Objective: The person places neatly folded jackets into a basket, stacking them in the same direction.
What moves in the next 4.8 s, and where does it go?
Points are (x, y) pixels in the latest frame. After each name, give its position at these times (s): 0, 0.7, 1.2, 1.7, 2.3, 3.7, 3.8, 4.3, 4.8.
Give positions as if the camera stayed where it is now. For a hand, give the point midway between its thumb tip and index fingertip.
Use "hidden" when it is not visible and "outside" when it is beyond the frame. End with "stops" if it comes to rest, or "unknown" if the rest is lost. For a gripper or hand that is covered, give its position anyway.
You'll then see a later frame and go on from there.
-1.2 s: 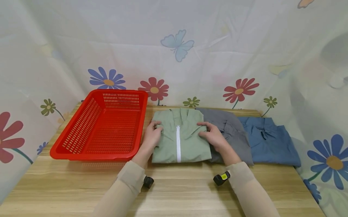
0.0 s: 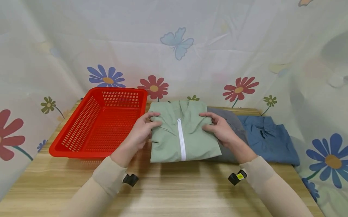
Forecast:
green jacket with white zipper: (182, 130) (165, 126) (154, 121) (142, 118) (129, 116) (107, 121) (107, 121) (110, 127) (110, 127)
left hand: (158, 117) (143, 113) (134, 107) (122, 104) (112, 105) (93, 111) (92, 110) (90, 104) (91, 104)
right hand: (196, 120) (181, 115) (172, 110) (161, 107) (150, 107) (128, 112) (128, 112) (133, 110) (141, 113)

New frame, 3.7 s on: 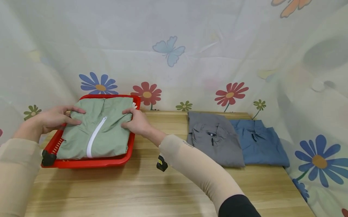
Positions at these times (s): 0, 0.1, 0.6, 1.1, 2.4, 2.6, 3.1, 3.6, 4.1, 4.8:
left hand: (84, 117) (84, 117) (81, 111) (82, 110) (133, 131) (140, 137) (156, 150) (166, 155) (164, 152) (169, 145)
right hand: (121, 118) (121, 118) (126, 116) (134, 119) (176, 138) (184, 136) (201, 133) (208, 133) (203, 133) (191, 135)

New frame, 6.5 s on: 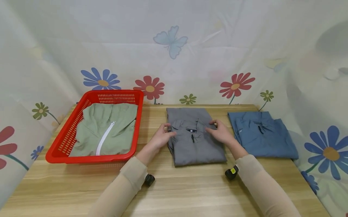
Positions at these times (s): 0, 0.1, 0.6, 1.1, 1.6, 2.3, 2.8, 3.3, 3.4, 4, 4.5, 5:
folded gray jacket: (195, 136) (195, 136) (196, 136) (195, 136) (194, 138) (192, 139) (188, 136) (178, 128) (176, 126) (157, 120) (148, 121) (139, 120)
left hand: (170, 127) (170, 126) (170, 125) (174, 124) (174, 127) (172, 123) (167, 118) (157, 111) (154, 109) (137, 103) (127, 103) (119, 102)
right hand: (204, 125) (204, 125) (204, 126) (204, 129) (205, 130) (205, 127) (202, 123) (194, 114) (191, 113) (174, 109) (165, 108) (157, 106)

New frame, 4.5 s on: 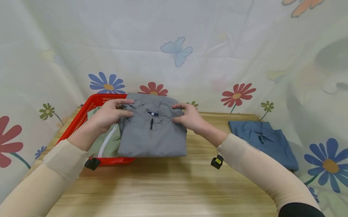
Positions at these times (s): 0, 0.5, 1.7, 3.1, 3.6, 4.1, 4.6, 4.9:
folded gray jacket: (153, 124) (144, 123) (114, 126) (108, 128) stops
left hand: (132, 107) (124, 106) (99, 112) unknown
right hand: (169, 113) (161, 111) (136, 114) (134, 119) (149, 124) (163, 136) (176, 146) (186, 148)

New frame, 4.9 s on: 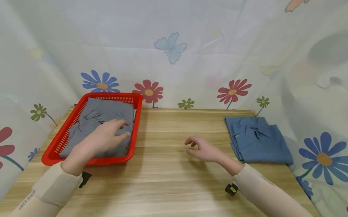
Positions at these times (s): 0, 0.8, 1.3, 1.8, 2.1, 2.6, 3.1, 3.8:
folded blue jacket: (258, 140) (258, 140) (258, 140) (256, 139) (250, 138) (236, 137) (221, 136) (205, 137)
left hand: (129, 129) (167, 152) (168, 160) (166, 160) (167, 159) (169, 156) (170, 150) (173, 145)
right hand: (182, 146) (229, 135) (250, 133) (247, 138) (241, 138) (228, 138) (214, 136) (199, 137)

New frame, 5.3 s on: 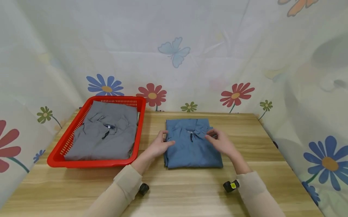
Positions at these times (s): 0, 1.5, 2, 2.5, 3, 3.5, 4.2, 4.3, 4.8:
folded blue jacket: (192, 143) (194, 144) (194, 145) (194, 146) (192, 147) (186, 144) (166, 133) (163, 130) (145, 125)
left hand: (168, 135) (170, 130) (171, 134) (171, 135) (170, 134) (163, 128) (142, 118) (138, 116) (122, 111)
right hand: (201, 135) (208, 138) (208, 140) (208, 140) (206, 139) (202, 136) (183, 124) (179, 122) (164, 116)

